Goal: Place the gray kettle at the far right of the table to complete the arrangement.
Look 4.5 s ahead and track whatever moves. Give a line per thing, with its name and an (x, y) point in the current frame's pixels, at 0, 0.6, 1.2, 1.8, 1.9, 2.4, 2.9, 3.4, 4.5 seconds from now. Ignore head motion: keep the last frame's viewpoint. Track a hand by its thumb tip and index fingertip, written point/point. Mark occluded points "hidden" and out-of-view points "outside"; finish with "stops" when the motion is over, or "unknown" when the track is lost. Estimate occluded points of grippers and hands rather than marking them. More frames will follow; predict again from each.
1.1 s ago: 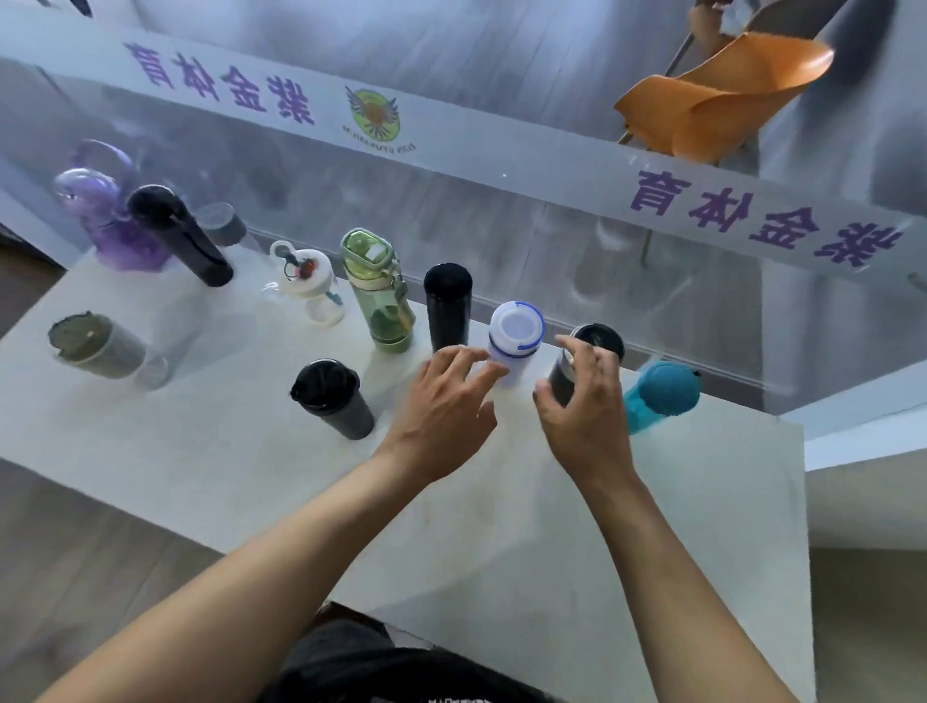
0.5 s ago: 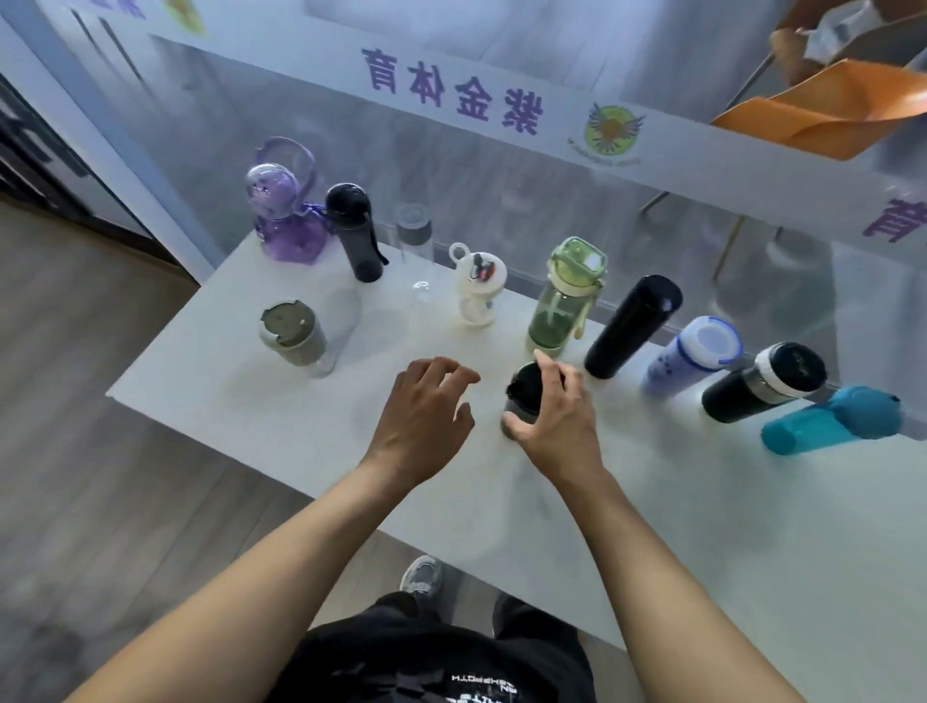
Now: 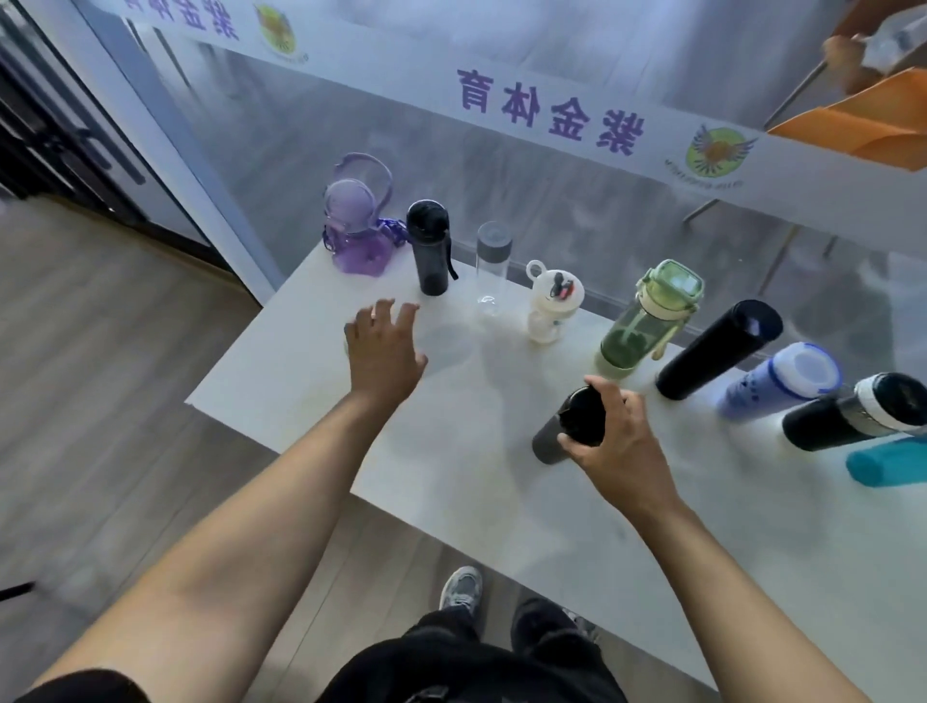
small dark bottle with black flip lid: (569, 425) (665, 452) outside outside outside outside stops
clear bottle with gray lid and sleeve: (426, 362) (498, 378) (758, 484) outside outside outside outside outside outside
left hand: (413, 363)/(406, 314) (513, 400)/(521, 355) (785, 517)/(808, 471) outside outside outside outside outside outside
right hand: (563, 441)/(588, 384) (662, 463)/(713, 425) outside outside outside outside outside outside outside

